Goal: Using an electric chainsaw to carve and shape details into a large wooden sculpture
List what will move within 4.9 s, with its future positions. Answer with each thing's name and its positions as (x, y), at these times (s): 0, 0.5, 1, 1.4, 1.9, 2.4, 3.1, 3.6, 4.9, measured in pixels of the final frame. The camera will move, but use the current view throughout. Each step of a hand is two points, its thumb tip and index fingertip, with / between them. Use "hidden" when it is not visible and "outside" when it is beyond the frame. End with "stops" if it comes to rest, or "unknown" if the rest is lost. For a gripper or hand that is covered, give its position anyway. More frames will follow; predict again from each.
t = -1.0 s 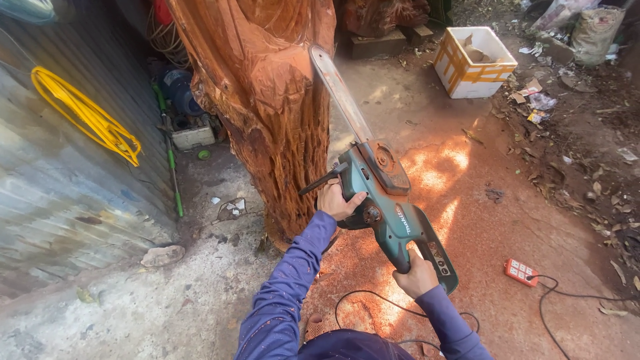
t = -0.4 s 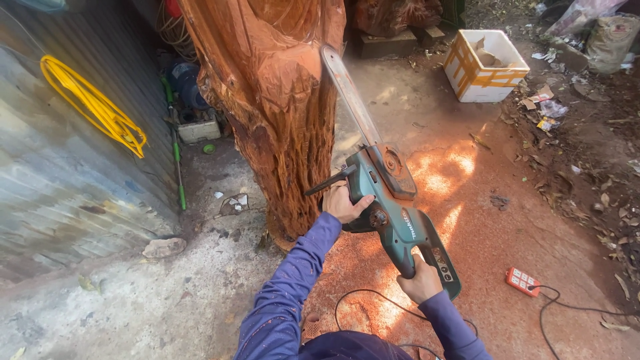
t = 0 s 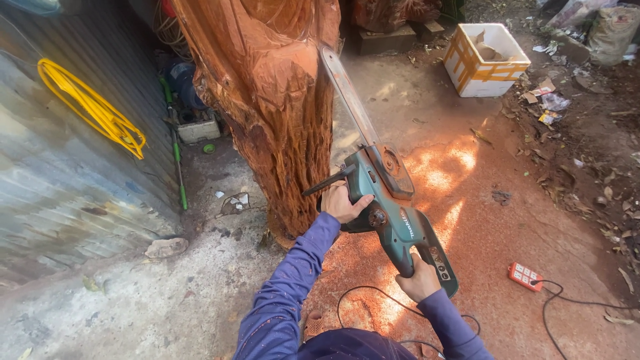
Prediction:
teal electric chainsaw: (383, 196) (380, 197) (371, 208) (342, 211) (330, 211) (336, 209) (336, 210) (333, 209) (343, 211)
left hand: (372, 196)/(346, 202) (374, 198)/(351, 200) (372, 214)/(341, 217) (339, 215)/(311, 217) (325, 213)/(295, 215) (327, 209)/(299, 212) (326, 205)/(299, 208) (324, 203)/(298, 206) (333, 201)/(309, 205)
right hand: (400, 277)/(408, 271) (396, 280)/(400, 271) (382, 289)/(384, 290) (347, 293)/(350, 296) (331, 290)/(334, 291) (336, 288)/(341, 293) (332, 286)/(342, 299) (332, 281)/(340, 294) (343, 285)/(352, 300)

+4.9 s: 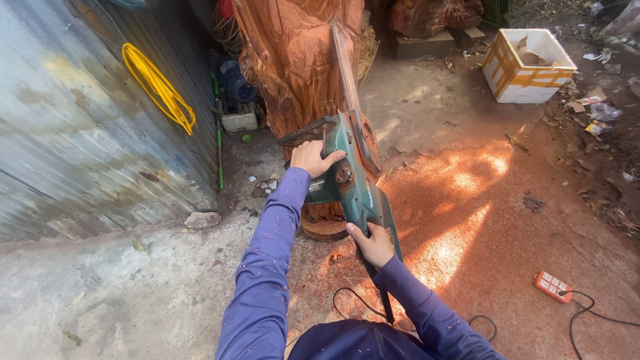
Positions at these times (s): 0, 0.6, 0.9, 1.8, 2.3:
teal electric chainsaw: (352, 162) (356, 163) (358, 161) (454, 138) (473, 109)
left hand: (343, 152)/(324, 159) (347, 150)/(328, 159) (349, 149)/(330, 158) (470, 136)/(442, 148) (492, 109)/(466, 122)
right hand: (346, 225)/(353, 240) (353, 224)/(361, 240) (358, 222)/(366, 239) (497, 195)/(499, 203) (526, 152)/(533, 163)

